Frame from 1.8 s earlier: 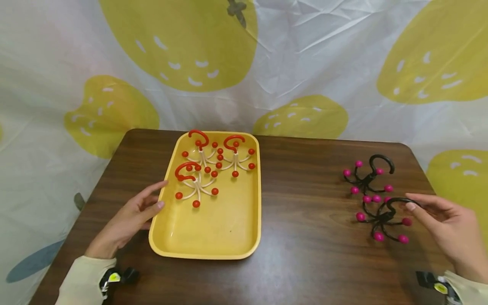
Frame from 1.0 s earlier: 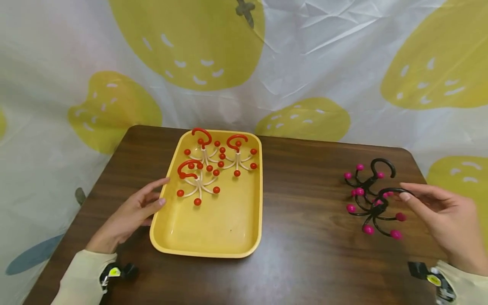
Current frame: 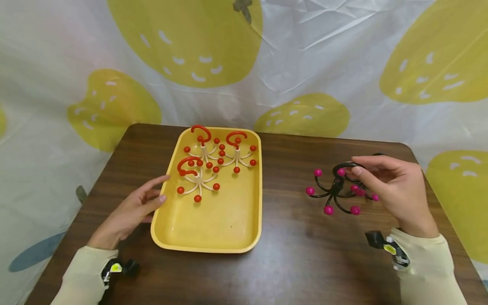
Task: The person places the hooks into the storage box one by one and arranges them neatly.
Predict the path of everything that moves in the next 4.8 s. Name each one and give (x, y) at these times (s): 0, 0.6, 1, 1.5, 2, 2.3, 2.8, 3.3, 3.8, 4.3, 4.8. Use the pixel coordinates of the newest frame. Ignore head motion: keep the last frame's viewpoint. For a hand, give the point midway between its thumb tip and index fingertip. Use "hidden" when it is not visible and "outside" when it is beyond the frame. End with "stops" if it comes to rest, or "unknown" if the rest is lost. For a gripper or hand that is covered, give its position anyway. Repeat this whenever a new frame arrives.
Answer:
black hook with pink ball tips: (336, 186) (300, 174) (279, 170) (255, 170) (238, 173) (237, 174) (236, 176) stops
right hand: (351, 164) (312, 152) (288, 146) (258, 148) (241, 152) (239, 154) (239, 156) (236, 156) (238, 158) stops

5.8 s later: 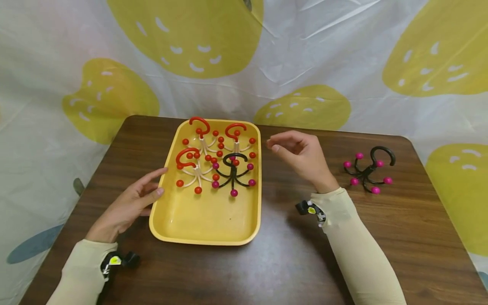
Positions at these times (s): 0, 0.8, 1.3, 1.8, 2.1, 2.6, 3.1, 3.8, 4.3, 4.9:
black hook with pink ball tips: (368, 171) (368, 171) (368, 171) (368, 171) (368, 171) (368, 171) (368, 172) (364, 175) (357, 171) (330, 169)
right hand: (273, 145) (310, 141) (344, 141) (378, 140) (387, 140) (382, 146) (377, 151) (374, 151) (371, 149) (346, 148)

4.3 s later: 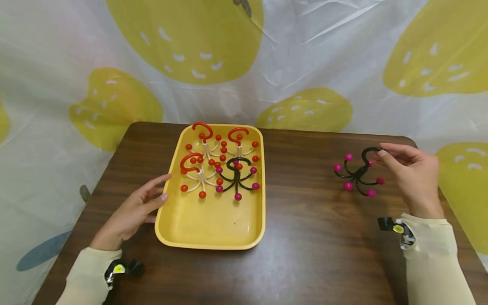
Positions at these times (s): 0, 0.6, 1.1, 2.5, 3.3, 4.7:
black hook with pink ball tips: (361, 172) (334, 171) (321, 173) (261, 188) (223, 200) (196, 208)
right hand: (374, 150) (349, 149) (334, 152) (268, 167) (221, 180) (190, 189)

